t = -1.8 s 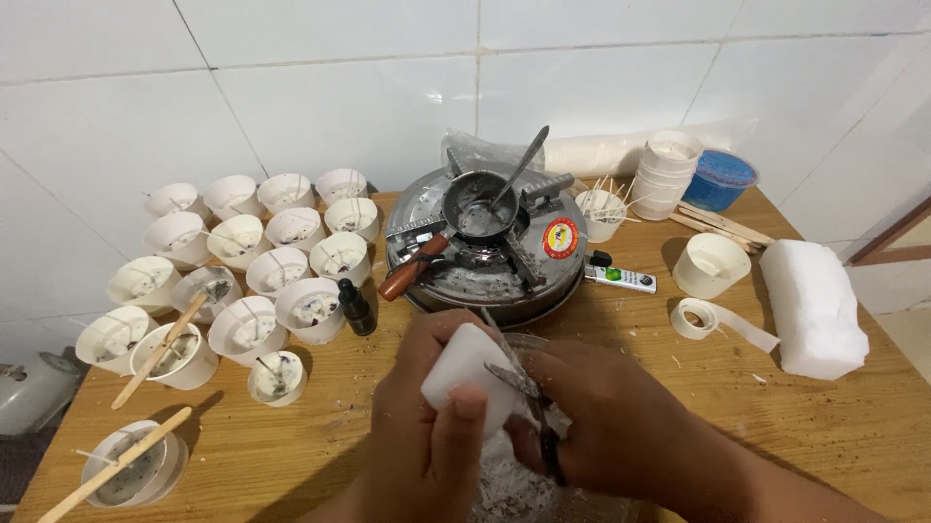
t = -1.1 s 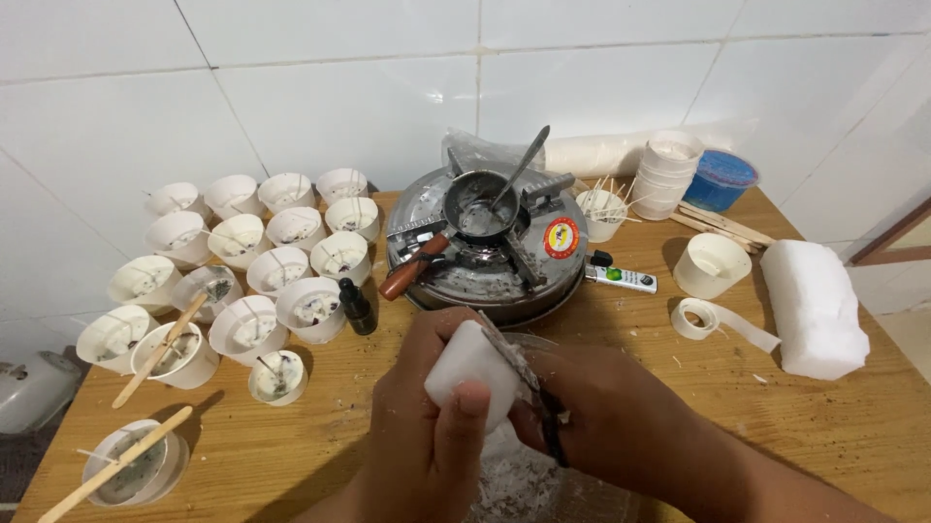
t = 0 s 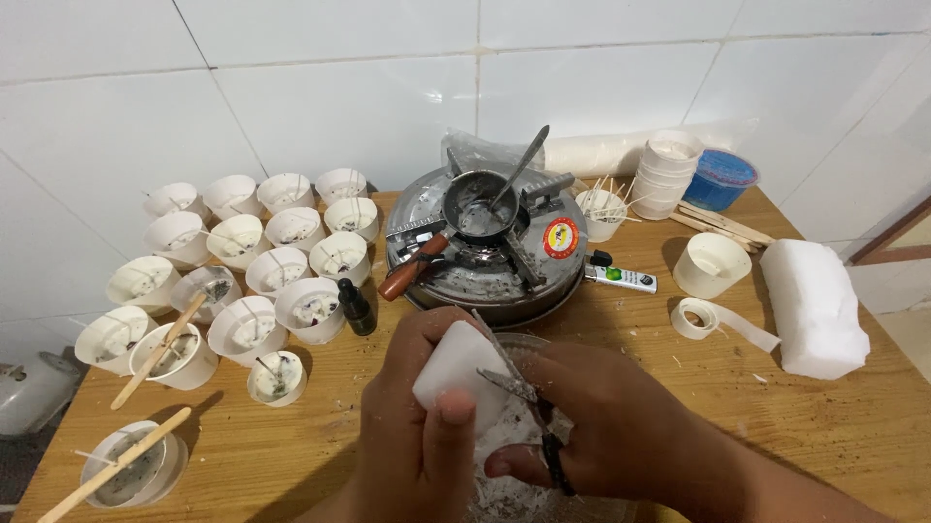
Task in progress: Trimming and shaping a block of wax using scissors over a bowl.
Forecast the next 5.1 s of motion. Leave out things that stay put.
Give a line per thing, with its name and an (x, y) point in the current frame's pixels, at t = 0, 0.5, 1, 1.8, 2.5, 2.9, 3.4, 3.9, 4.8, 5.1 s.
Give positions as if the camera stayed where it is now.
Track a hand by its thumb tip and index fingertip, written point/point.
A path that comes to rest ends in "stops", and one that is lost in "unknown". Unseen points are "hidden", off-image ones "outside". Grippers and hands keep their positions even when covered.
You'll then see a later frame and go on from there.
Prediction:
small white wax block: (464, 369) (461, 370) (477, 372) (443, 369) (444, 370) (457, 372) (473, 377) (462, 367) (478, 367) (481, 363)
black-handled scissors: (534, 400) (532, 388) (539, 392) (526, 393) (525, 390) (527, 392) (533, 387) (540, 377) (546, 376) (544, 388)
left hand: (459, 394)/(480, 341) (460, 393)/(477, 339) (476, 398)/(494, 340) (432, 405)/(463, 334) (423, 391)/(461, 331) (445, 395)/(479, 341) (470, 394)/(491, 349) (420, 381)/(477, 328) (501, 440)/(468, 288) (513, 430)/(469, 287)
right hand: (489, 470)/(506, 396) (490, 444)/(491, 373) (493, 461)/(506, 386) (488, 462)/(502, 385) (492, 432)/(491, 360) (488, 441)/(496, 381) (493, 429)/(519, 397) (502, 425)/(493, 367) (512, 402)/(501, 350) (494, 428)/(492, 351)

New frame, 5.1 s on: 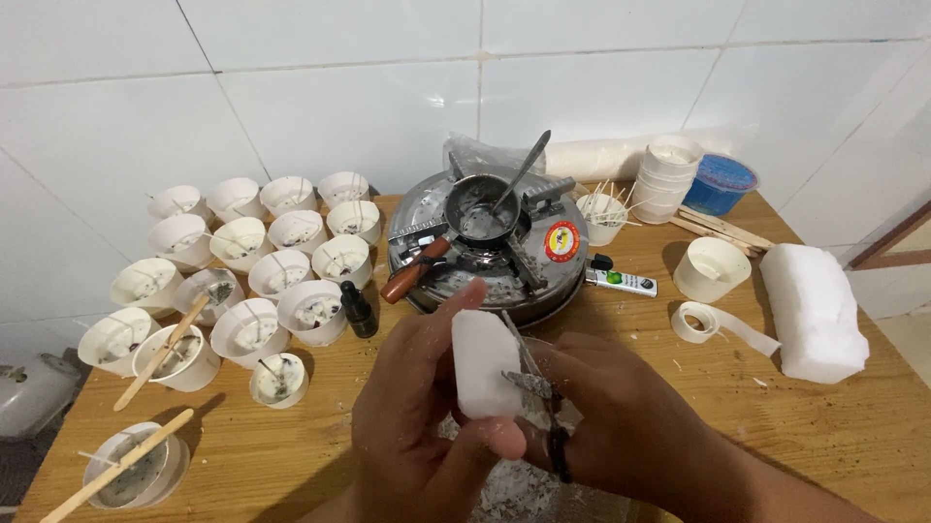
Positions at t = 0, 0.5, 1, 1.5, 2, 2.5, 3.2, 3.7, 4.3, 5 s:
left hand: (518, 431)/(474, 289) (515, 438)/(479, 295) (517, 423)/(473, 289) (525, 433)/(471, 289) (523, 431)/(474, 288) (526, 434)/(473, 293) (528, 434)/(477, 292) (530, 410)/(471, 287) (531, 423)/(475, 293) (540, 419)/(478, 296)
right hand: (497, 430)/(495, 353) (501, 419)/(513, 381) (504, 419)/(530, 395) (510, 420)/(535, 397) (512, 412)/(531, 396) (518, 405)/(546, 400) (512, 415)/(529, 399) (501, 417)/(522, 394) (504, 422)/(529, 400) (511, 418)/(539, 402)

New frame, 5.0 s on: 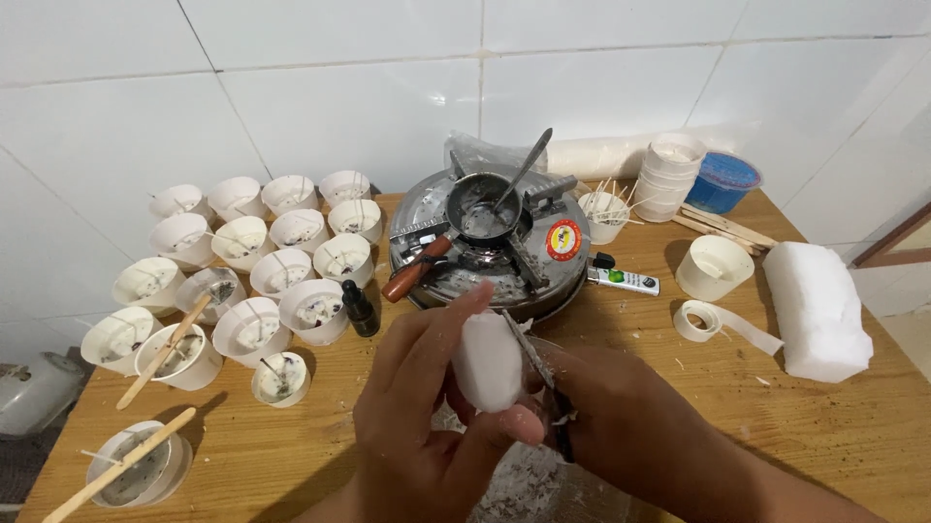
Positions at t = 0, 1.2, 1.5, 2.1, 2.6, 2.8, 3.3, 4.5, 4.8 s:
small white wax block: (489, 360) (521, 389) (485, 361) (437, 314) (480, 328) (484, 335) (506, 354) outside outside
black-handled scissors: (547, 378) (555, 383) (549, 378) (553, 413) (573, 412) (576, 420) (631, 402) (549, 463) (555, 479)
left hand: (539, 416)/(478, 293) (562, 422)/(519, 323) (484, 398)/(488, 287) (399, 286)/(458, 268) (491, 344)/(491, 310) (506, 350)/(500, 324) (543, 391)/(492, 370) (242, 429)/(514, 296) outside/(562, 373)
right hand: (512, 416)/(539, 399) (527, 419)/(542, 404) (517, 401)/(552, 401) (550, 415)/(537, 362) (632, 409)/(600, 376) (577, 356)/(661, 372) (684, 456)/(710, 389) (527, 500)/(525, 486) (541, 514)/(542, 517)

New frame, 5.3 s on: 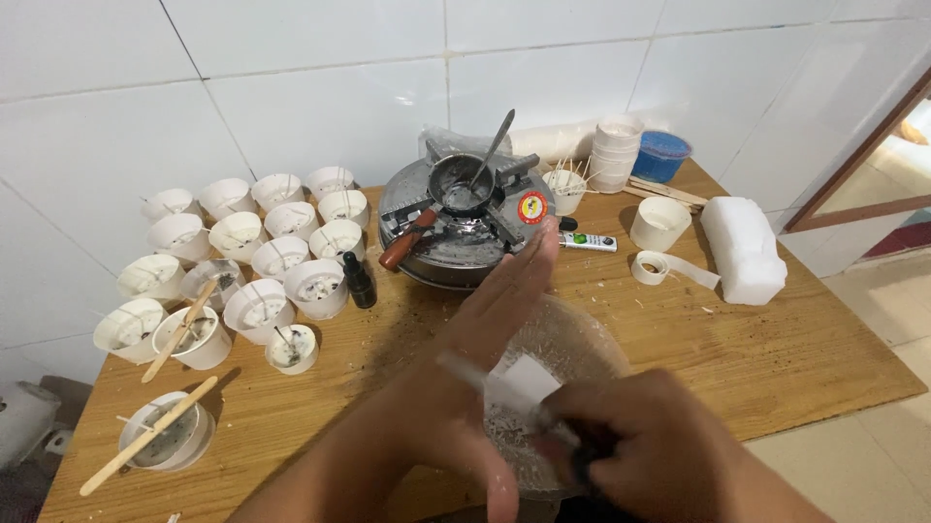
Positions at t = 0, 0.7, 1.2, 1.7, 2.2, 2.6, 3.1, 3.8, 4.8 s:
black-handled scissors: (535, 415) (591, 347) (598, 337) (595, 342) (585, 338) (556, 390) (571, 388) (550, 411) (629, 327)
left hand: (484, 519)/(543, 253) (454, 522)/(537, 247) outside/(524, 236) (556, 513)/(535, 235) (560, 496)/(535, 235) (571, 500)/(549, 241) (558, 513)/(533, 243) (570, 489)/(517, 246) (585, 489)/(591, 267)
right hand: (542, 444)/(557, 453) (591, 373)/(569, 381) (584, 371)/(576, 338) (582, 370)/(580, 354) (586, 367)/(575, 345) (585, 414)/(557, 390) (589, 408)/(565, 395) (609, 438)/(561, 400) (619, 372)/(608, 340)

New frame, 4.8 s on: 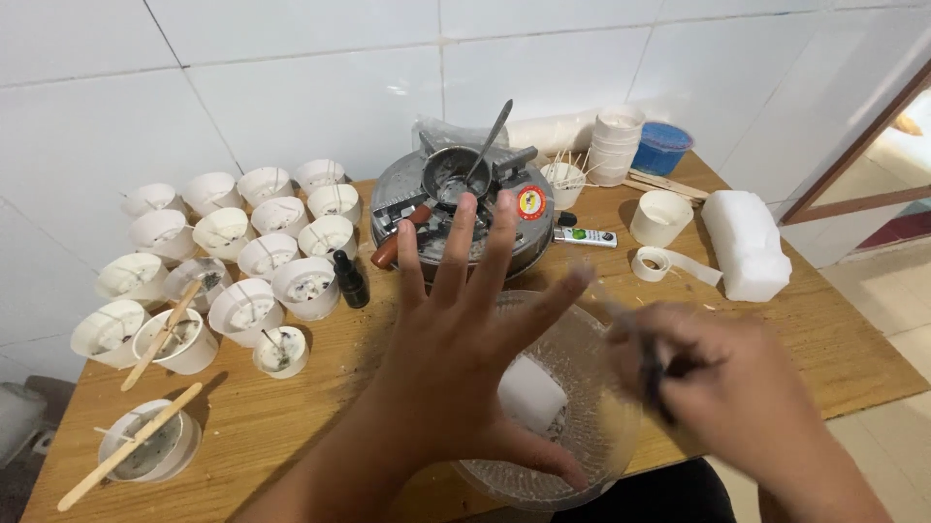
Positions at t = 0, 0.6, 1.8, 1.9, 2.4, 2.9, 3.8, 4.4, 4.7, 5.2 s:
black-handled scissors: (628, 328) (640, 326) (636, 306) (616, 321) (586, 347) (632, 319) (539, 360) (543, 356) (626, 268) (597, 320)
left hand: (583, 500)/(591, 269) outside/(553, 407) (521, 522)/(553, 451) (397, 487)/(541, 459) (481, 521)/(561, 455) (410, 494)/(564, 474) (255, 321)/(458, 200) (267, 308)/(466, 189) (267, 295)/(475, 182) (285, 304)/(486, 192)
right hand: (618, 375)/(607, 342) (634, 369)/(655, 374) (614, 329)/(607, 322) (602, 362)/(602, 341) (586, 376)/(576, 377) (612, 358)/(608, 344) (552, 393)/(532, 369) (570, 395)/(552, 378) (612, 313)/(605, 289) (604, 348)/(590, 315)

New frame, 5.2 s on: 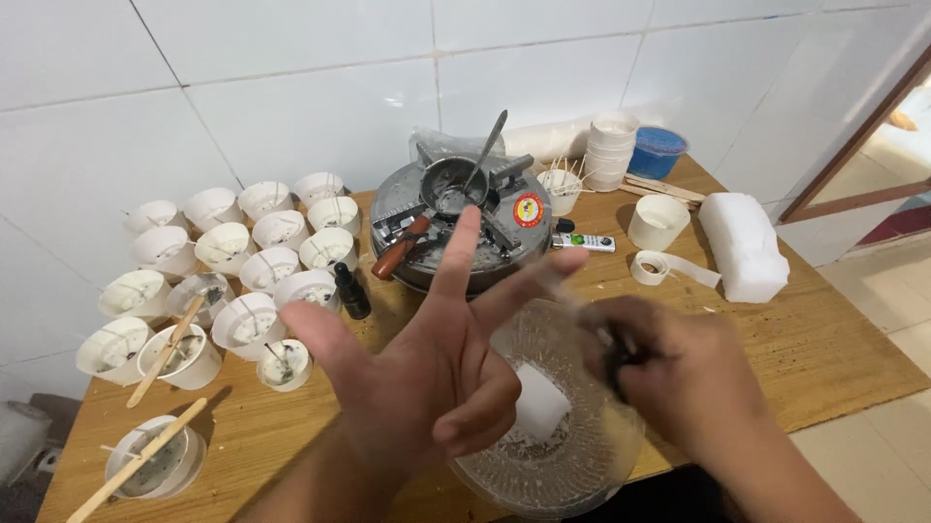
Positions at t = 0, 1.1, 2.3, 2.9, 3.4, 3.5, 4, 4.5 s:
black-handled scissors: (596, 325) (622, 343) (609, 358) (629, 349) (650, 321) (639, 331) (607, 357) (573, 357)
left hand: (286, 319)/(482, 203) (577, 450)/(491, 390) (581, 435)/(506, 393) (574, 430)/(516, 384) (580, 430)/(509, 385) (579, 419)/(508, 388) (340, 263)/(455, 297) (333, 256)/(457, 300)
right hand: (604, 353)/(589, 321) (611, 382)/(600, 361) (589, 389)/(593, 392) (607, 382)/(605, 378) (622, 349)/(616, 348) (611, 368)/(611, 367) (591, 370)/(594, 382) (612, 390)/(548, 329)

